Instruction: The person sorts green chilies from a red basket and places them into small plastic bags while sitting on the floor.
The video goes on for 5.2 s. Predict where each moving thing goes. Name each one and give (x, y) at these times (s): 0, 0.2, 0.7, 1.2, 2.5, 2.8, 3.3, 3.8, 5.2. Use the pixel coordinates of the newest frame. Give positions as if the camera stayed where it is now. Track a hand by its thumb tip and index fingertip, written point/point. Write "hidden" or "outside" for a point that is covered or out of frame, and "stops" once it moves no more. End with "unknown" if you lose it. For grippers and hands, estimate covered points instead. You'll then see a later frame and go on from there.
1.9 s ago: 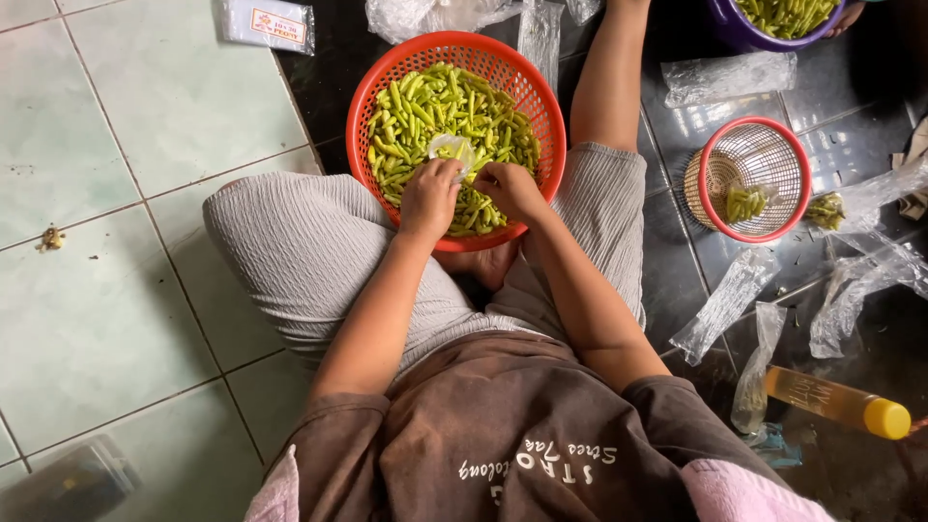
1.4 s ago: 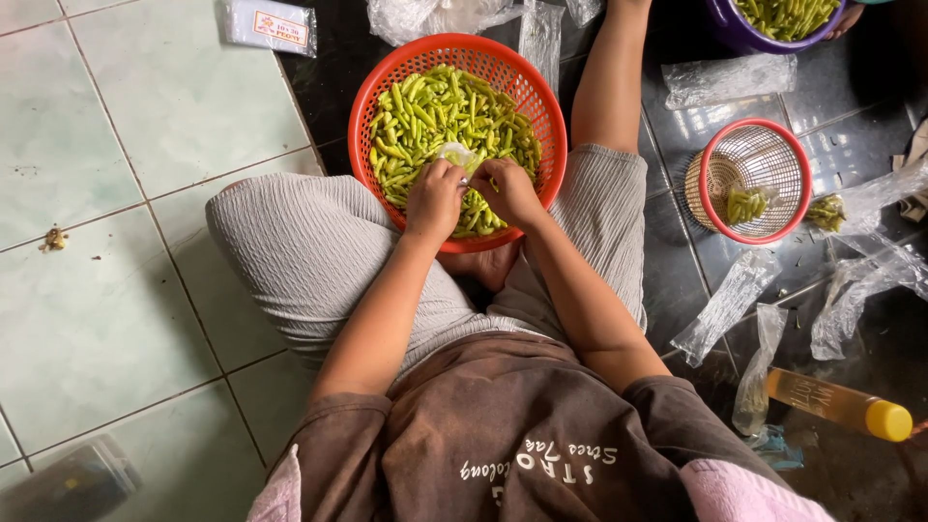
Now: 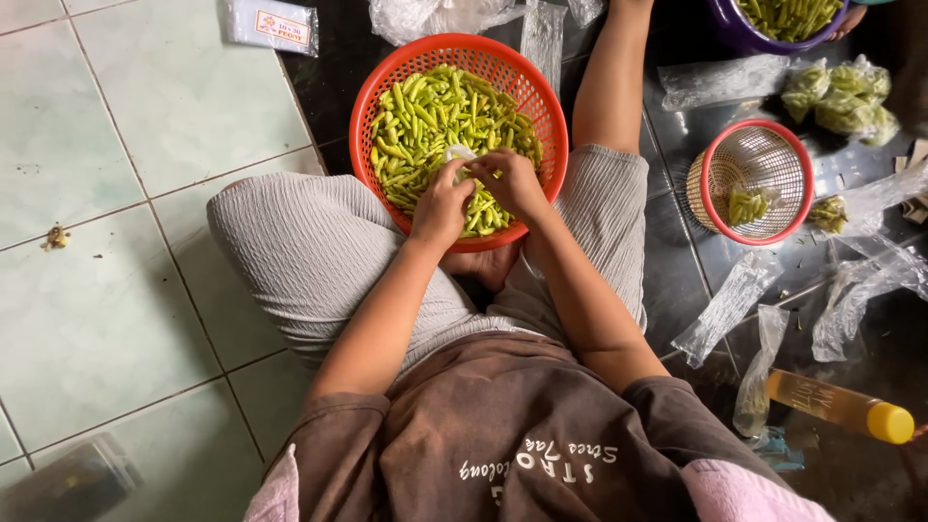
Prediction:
left hand: (467, 197)/(469, 193) (452, 194)/(464, 180) (460, 186)/(463, 179) (460, 183)/(458, 179) (458, 189)/(465, 180) (465, 191)/(472, 180) (459, 186)/(467, 182) (460, 184)/(455, 169) (459, 186)/(466, 178)
right hand: (470, 167)/(471, 165) (487, 165)/(482, 150) (490, 181)/(518, 139) (488, 191)/(520, 159) (514, 155)/(513, 140) (480, 177)/(475, 155) (498, 148)/(497, 138) (479, 205)/(480, 173) (480, 170)/(468, 155)

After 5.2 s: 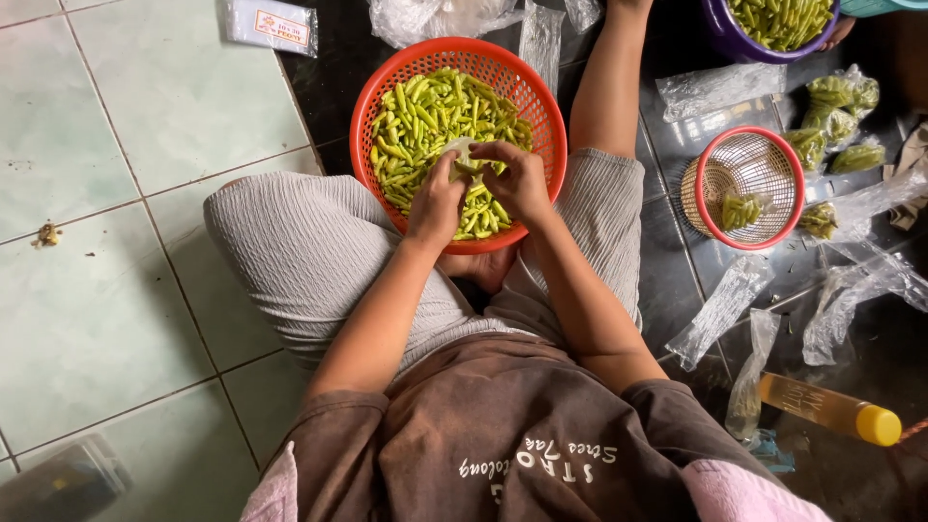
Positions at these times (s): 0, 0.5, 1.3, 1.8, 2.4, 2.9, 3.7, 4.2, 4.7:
small plastic bag of green chilies: (461, 157) (473, 166) (483, 154) (501, 202) (458, 186) (397, 151) (407, 177) (397, 163) (402, 179)
left hand: (461, 185)/(467, 177) (455, 182)/(465, 178) (512, 203)/(477, 102) (498, 221)/(502, 205) (462, 193)/(442, 161) (395, 150)/(406, 154) (420, 149)/(467, 165) (395, 156)/(401, 155) (427, 164)/(432, 171)
right hand: (482, 168)/(470, 153) (489, 185)/(480, 159) (491, 189)/(504, 164) (648, 104)/(629, 122) (509, 211)/(505, 204) (467, 230)/(469, 228) (469, 212)/(466, 218) (536, 199)/(523, 156) (470, 217)/(467, 203)

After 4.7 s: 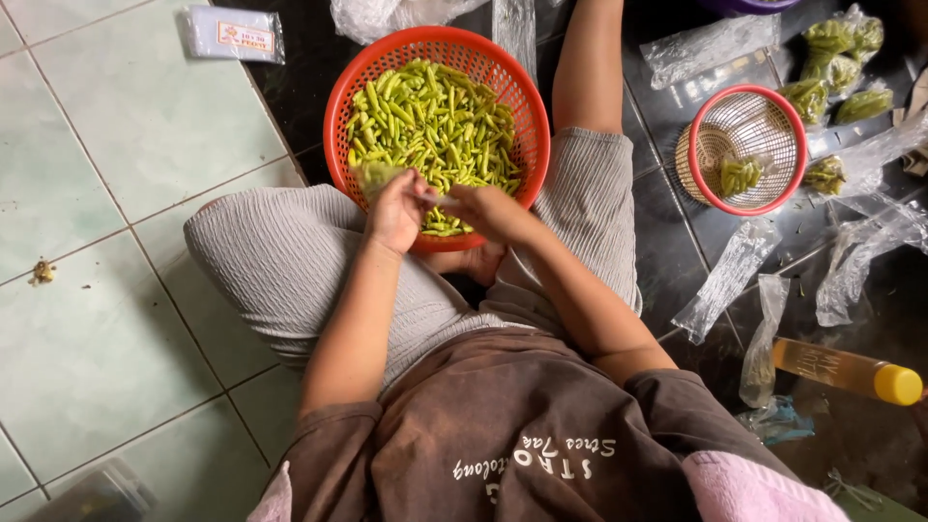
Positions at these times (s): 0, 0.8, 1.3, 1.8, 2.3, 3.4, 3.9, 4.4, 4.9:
small plastic bag of green chilies: (383, 181) (446, 189) (474, 197) (451, 213) (476, 190) (473, 188) (493, 213) (730, 142) (730, 142)
flat clear plastic bag: (726, 280) (726, 280) (726, 280) (726, 280) (726, 280) (726, 280) (726, 280) (726, 280) (715, 263)
narrow crumpled clear plastic bag: (763, 342) (763, 342) (763, 342) (763, 342) (763, 342) (763, 342) (763, 342) (763, 342) (723, 352)
left hand: (407, 163)/(413, 170) (436, 191)/(450, 185) (453, 203)/(464, 206) (451, 196)/(439, 179) (451, 183)/(469, 176) (457, 187)/(462, 189) (458, 179)/(456, 184) (460, 195)/(459, 189) (462, 193)/(460, 188)
right hand: (455, 214)/(452, 198) (460, 177)/(457, 178) (470, 185)/(463, 184) (441, 202)/(448, 189) (461, 181)/(461, 175) (462, 171)/(472, 179) (481, 188)/(492, 195) (744, 207)/(824, 211) (674, 276)/(716, 282)

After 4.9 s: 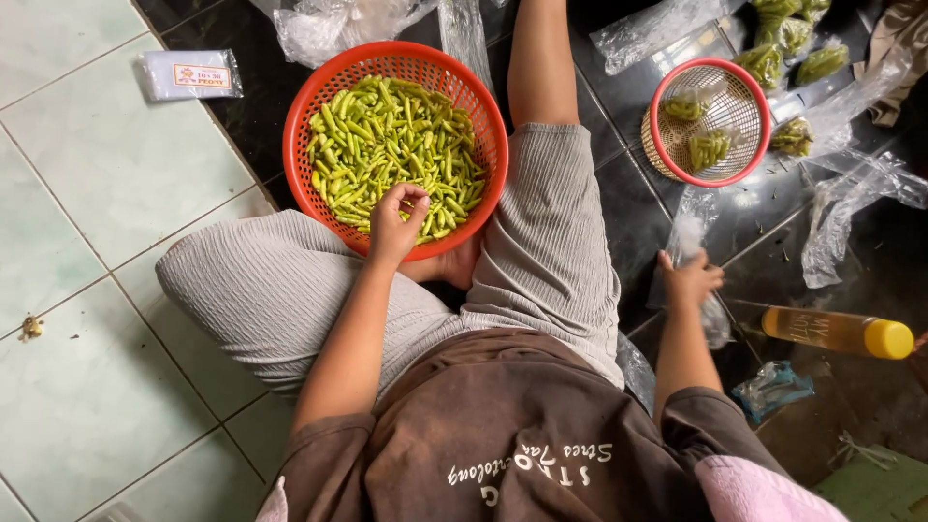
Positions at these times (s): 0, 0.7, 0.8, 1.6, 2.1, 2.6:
flat clear plastic bag: (690, 232) (353, 159) (339, 157) (324, 162) stops
narrow crumpled clear plastic bag: (713, 319) (421, 171) (402, 146) (355, 134) stops
long clear plastic bag: (635, 370) (635, 370) (635, 370) (590, 179) (382, 91) (487, 146)
left hand: (431, 198)/(428, 193) (420, 199)/(382, 169) (373, 179)/(362, 182) (408, 186)/(380, 163) (406, 180)/(388, 162) (442, 212)/(439, 190)
right hand: (659, 251)/(701, 251) (464, 232)/(477, 171) (592, 222)/(601, 192) (610, 174)/(623, 163) (440, 206)/(433, 190) (534, 112)/(542, 113)

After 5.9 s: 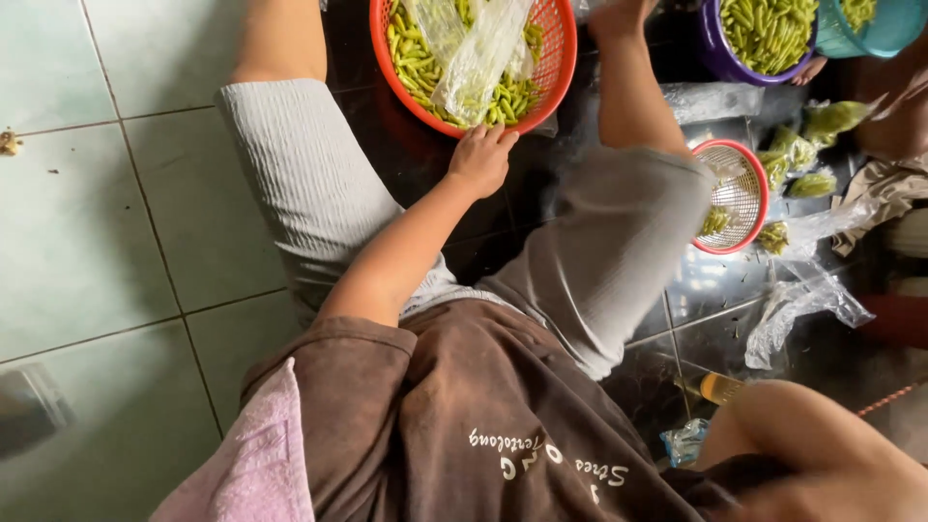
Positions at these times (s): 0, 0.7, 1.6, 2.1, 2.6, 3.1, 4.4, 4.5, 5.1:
large red basket of chilies: (473, 41) (538, 74) (558, 110) (595, 91) stops
long clear plastic bag: (483, 61) (483, 61) (576, 132) (510, 138) (526, 162) (521, 147) (518, 167) stops
left hand: (507, 155)/(515, 135) (534, 180)/(515, 170) (535, 230)/(536, 224) (526, 175)/(523, 171) (521, 176)/(526, 171) (522, 180)/(513, 181) (510, 186)/(513, 183) (513, 197)/(515, 191) (520, 170)/(519, 157)

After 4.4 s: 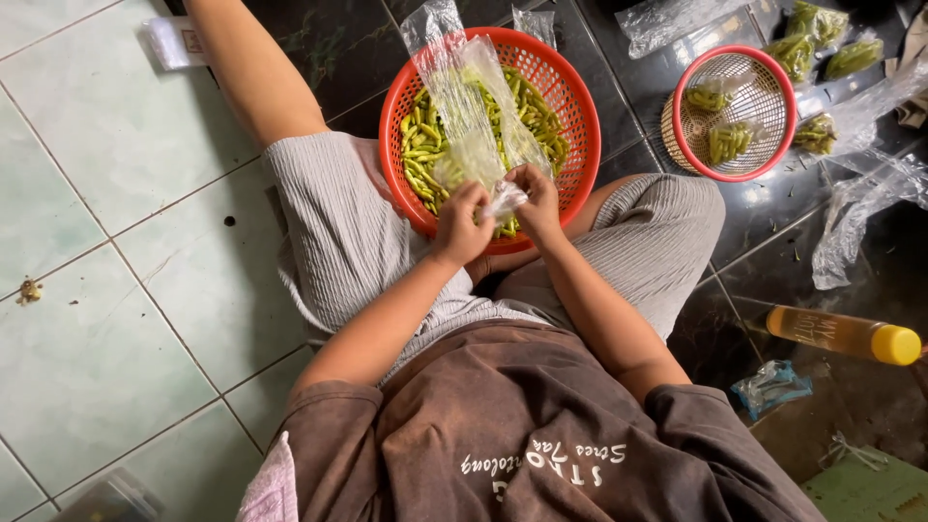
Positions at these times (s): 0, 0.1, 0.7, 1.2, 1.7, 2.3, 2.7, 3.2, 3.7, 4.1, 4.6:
flat clear plastic bag: (448, 80) (448, 80) (448, 80) (448, 80) (505, 54) (472, 94) (472, 94) (472, 94) (472, 94) (472, 94) (503, 81)
narrow crumpled clear plastic bag: (506, 109) (506, 109) (506, 109) (506, 109) (537, 59) (502, 73) (502, 73) (502, 73) (502, 73) (502, 73) (528, 62)
long clear plastic bag: (486, 186) (487, 187) (481, 190) (481, 183) (456, 157) (459, 153) (460, 152) (473, 160) (473, 162) (475, 161) (463, 150)
small bunch of green chilies: hidden hidden hidden hidden hidden hidden (496, 191) (506, 161) (484, 169) hidden hidden
left hand: (482, 208)/(482, 206) (489, 217)/(488, 212) (484, 192)/(479, 181) (476, 205)/(481, 208) (469, 177)/(462, 178) (459, 176)/(463, 168) (463, 174)/(456, 172) (474, 189)/(470, 185) (478, 194)/(477, 189) (475, 190)/(478, 191) (470, 175)/(463, 172)
right hand: (499, 193)/(504, 176) (503, 188)/(508, 175) (497, 196)/(488, 186) (493, 173)/(490, 167) (529, 156)/(546, 127) (490, 206)/(485, 185) (490, 201)/(487, 189) (504, 171)/(507, 152) (486, 184)/(485, 149) (487, 181)/(480, 174) (529, 155)/(524, 133)

